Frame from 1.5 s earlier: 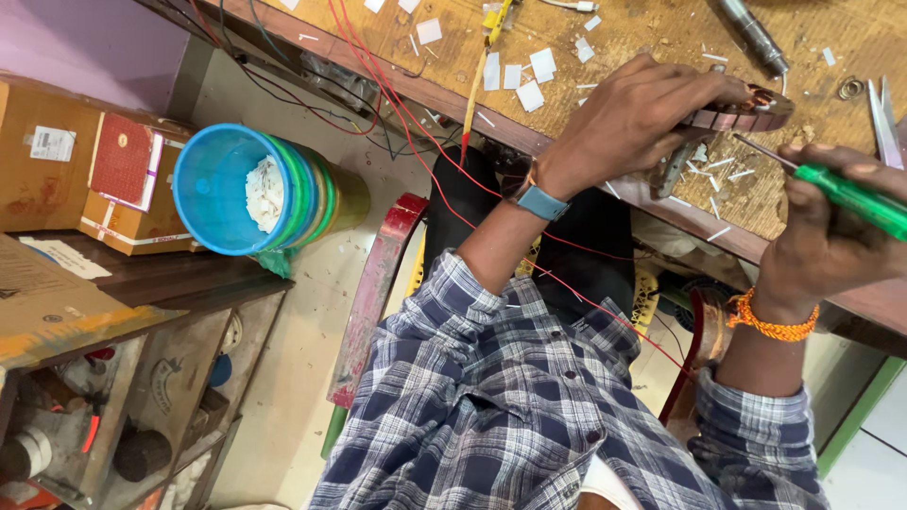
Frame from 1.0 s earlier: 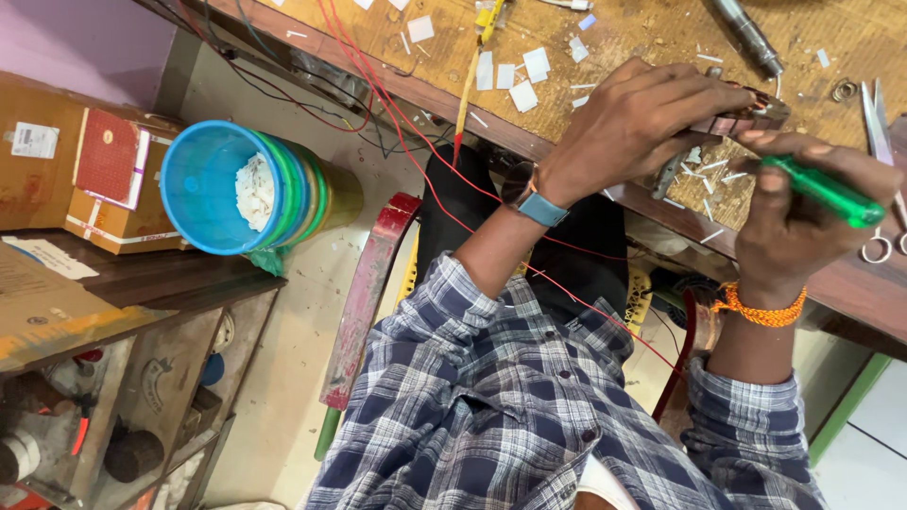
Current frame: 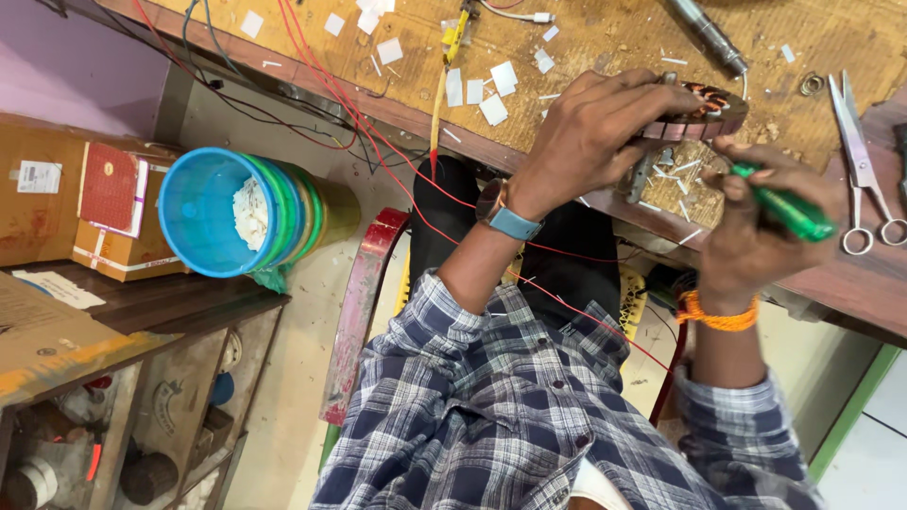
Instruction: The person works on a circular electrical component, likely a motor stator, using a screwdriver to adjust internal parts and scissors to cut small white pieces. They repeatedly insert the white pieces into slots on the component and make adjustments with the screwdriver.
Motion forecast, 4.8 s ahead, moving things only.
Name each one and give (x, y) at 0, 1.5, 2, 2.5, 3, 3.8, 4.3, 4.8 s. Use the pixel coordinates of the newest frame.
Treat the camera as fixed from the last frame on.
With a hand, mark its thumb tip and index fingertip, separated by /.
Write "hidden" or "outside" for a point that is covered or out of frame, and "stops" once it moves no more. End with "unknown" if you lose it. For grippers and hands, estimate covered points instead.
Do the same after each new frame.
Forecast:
round motor stator with copper coils and shaft: (682, 113) (656, 136) (617, 158) (667, 124) (687, 107) stops
green-handled screwdriver: (765, 194) hidden hidden hidden hidden hidden (882, 62) (882, 62)
silver scissors: (860, 163) (860, 163) (860, 163) (860, 163) (860, 163) (860, 163) (860, 163) (895, 206)
small white insulation paper piece: hidden hidden hidden hidden (486, 184) (564, 253) (540, 258) (564, 242)
left hand: (653, 140)/(691, 98) (635, 155)/(669, 84) (549, 124)/(532, 79) (481, 168)/(451, 106) (481, 190)/(482, 175) (557, 260)/(555, 250) (554, 265)/(558, 262) (569, 245)/(579, 237)
right hand: (737, 174)/(772, 170) (689, 148)/(689, 101) (691, 144)/(699, 93) (725, 138)/(725, 112) unknown

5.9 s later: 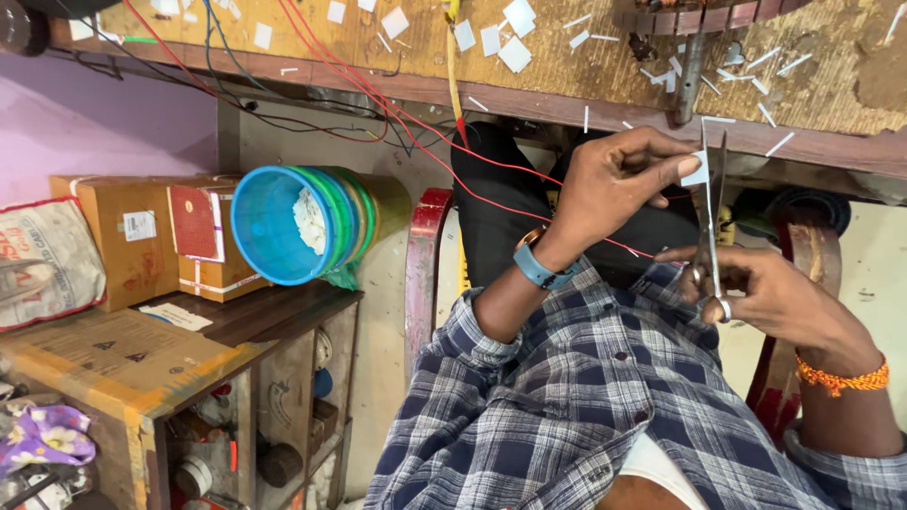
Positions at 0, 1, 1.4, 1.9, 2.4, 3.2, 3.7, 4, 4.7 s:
silver scissors: (711, 227) (698, 223) (804, 199) (821, 192) (847, 192) (854, 116) (659, 208) stops
small white insulation paper piece: (694, 169) (676, 176) (678, 157) (693, 165) (697, 159) (702, 175) (629, 150) stops
left hand: (685, 163)/(690, 151) (671, 163)/(672, 161) (662, 157)/(669, 148) (678, 161)/(672, 173) (688, 177)/(675, 174) (692, 185)/(705, 149) (619, 145)/(621, 140) stops
right hand: (685, 323)/(664, 265) (693, 311)/(675, 267) (728, 268)/(720, 242) (684, 182)/(721, 155) (712, 165)/(759, 168) (729, 179)/(745, 156) (650, 309)/(624, 243) (653, 307)/(629, 243) (654, 299)/(636, 242)

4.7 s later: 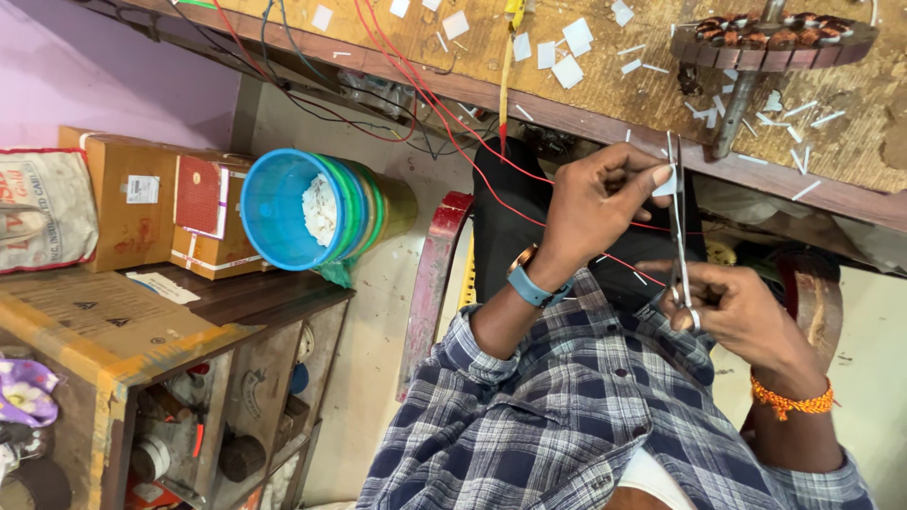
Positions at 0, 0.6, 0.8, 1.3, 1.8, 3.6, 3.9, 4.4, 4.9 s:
silver scissors: (679, 234) (683, 234) (680, 234) (689, 244) (677, 243) hidden outside stops
small white insulation paper piece: (663, 183) (668, 183) (666, 184) (651, 166) (634, 184) (605, 219) (606, 226) (632, 223) (635, 208)
left hand: (663, 171)/(667, 167) (666, 172)/(668, 171) (663, 174)/(663, 174) (645, 158)/(652, 157) (618, 183)/(627, 175) (594, 218)/(597, 215) (599, 228)/(602, 227) (622, 225)/(625, 224) (620, 213)/(619, 209)
right hand: (664, 325)/(651, 269) (663, 326)/(650, 272) (658, 320)/(648, 276) (666, 318)/(659, 286) (647, 325)/(644, 281) (761, 216)/(762, 179) (623, 233)/(623, 217) (640, 236)/(655, 222) (650, 206)/(651, 199)

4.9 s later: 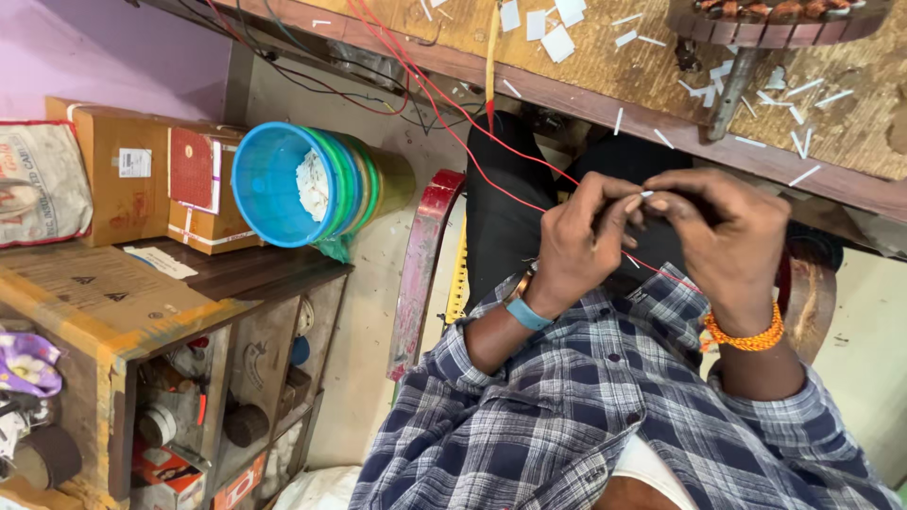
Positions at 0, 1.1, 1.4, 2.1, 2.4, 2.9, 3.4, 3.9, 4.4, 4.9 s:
round motor stator with copper coils and shaft: (772, 17) (772, 17) (772, 17) (772, 17) (772, 17) (772, 17) (772, 17) (772, 17) (772, 17) outside
small white insulation paper piece: (646, 194) (644, 201) (669, 226) (662, 195) (655, 203) (676, 215) (666, 208) (676, 211) (699, 201) (876, 70)
left hand: (630, 199)/(629, 194) (633, 209)/(631, 194) (654, 230)/(655, 222) (646, 202)/(642, 193) (640, 206)/(635, 195) (658, 230)/(675, 198) (657, 208)/(660, 197) (669, 220)/(678, 198) (690, 210)/(704, 184) (761, 28)/outside
right hand: (662, 192)/(663, 184) (652, 200)/(664, 194) (670, 230)/(684, 226) (677, 187)/(679, 184) (658, 191)/(669, 185) (687, 209)/(689, 212) (676, 205)/(680, 208) (691, 209)/(692, 205) (709, 196)/(716, 198) (896, 69)/outside

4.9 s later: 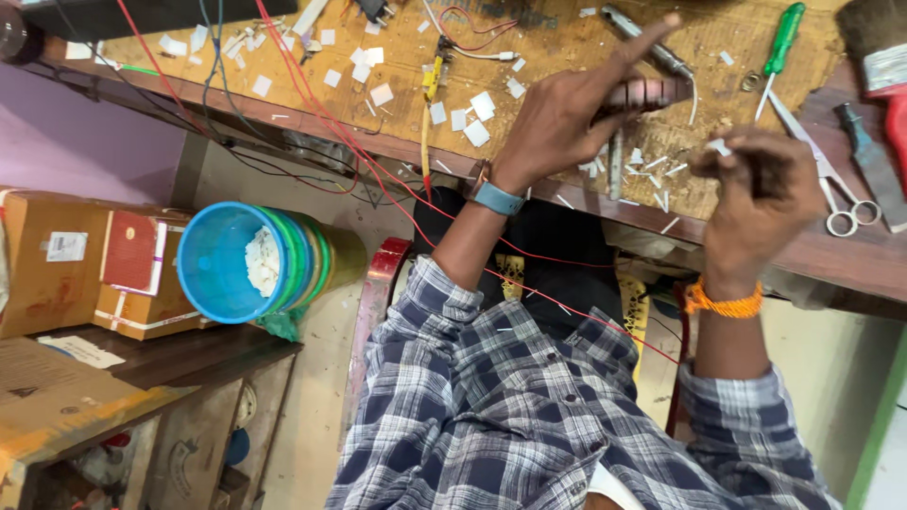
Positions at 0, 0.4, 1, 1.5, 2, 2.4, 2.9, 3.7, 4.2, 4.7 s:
round motor stator with copper coils and shaft: (631, 96) (632, 105) (627, 109) (622, 108) (629, 109) (621, 111) (608, 116) (589, 184) (620, 176) (612, 171)
small white insulation paper piece: (717, 146) (666, 108) (663, 120) (652, 115) (655, 123) (649, 120) (626, 121) hidden hidden hidden
left hand: (638, 116)/(656, 28) (637, 134)/(639, 28) (639, 128)/(660, 81) (633, 136)/(641, 93) (636, 145)/(643, 106) (635, 142)/(642, 103) (628, 144)/(635, 107) (607, 218)/(606, 161) (616, 221)/(615, 181) (616, 229)/(601, 184)
right hand: (729, 145)/(740, 148) (682, 114)/(683, 112) (688, 125)/(680, 119) (679, 115)/(672, 115) (665, 124)/(667, 125) (662, 129)/(654, 126) (646, 128)/(629, 121) (639, 210)/(622, 158) (662, 207)/(647, 174) (650, 205)/(646, 184)

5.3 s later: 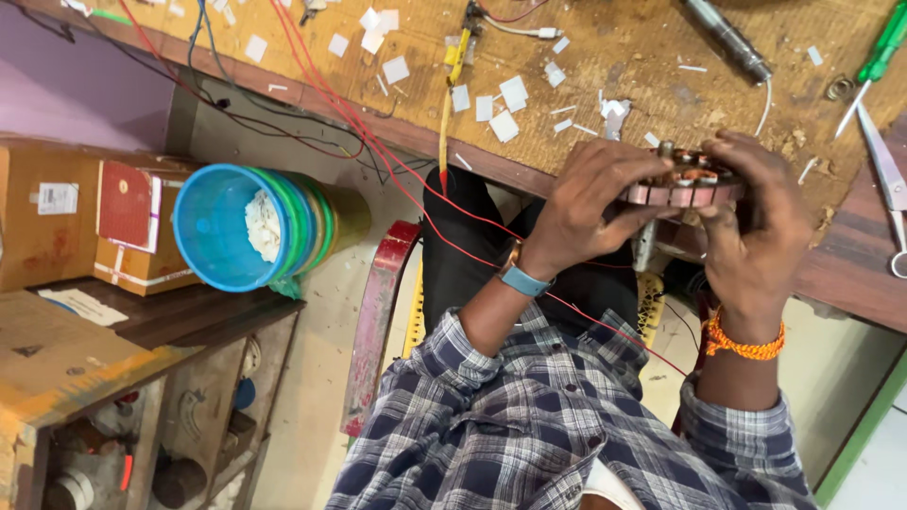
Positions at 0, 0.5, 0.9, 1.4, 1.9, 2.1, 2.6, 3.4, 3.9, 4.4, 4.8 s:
round motor stator with copper coils and shaft: (679, 181) (675, 184) (678, 179) (675, 181) (671, 184) (694, 163) (702, 171) (685, 181) (704, 138) (696, 152) (703, 149)
green-handled screwdriver: (874, 65) (874, 65) (874, 65) (874, 65) (874, 65) (874, 65) (874, 65) (874, 65) (875, 49) (867, 150) (861, 235)
left hand: (666, 214)/(663, 166) (659, 215)/(664, 166) (661, 213)/(667, 166) (672, 222)/(673, 172) (662, 214)/(681, 178) (677, 199)/(686, 143) (697, 197)/(708, 136) (672, 213)/(690, 163) (651, 147)/(705, 125) (651, 172)/(704, 155) (656, 184)/(713, 153)
right hand: (695, 200)/(723, 156) (697, 211)/(704, 166) (696, 197)/(712, 181) (705, 203)/(715, 160) (703, 195)/(711, 159) (731, 169)/(748, 139) (726, 171)/(748, 137) (716, 188)/(733, 170) (852, 55)/outside unknown

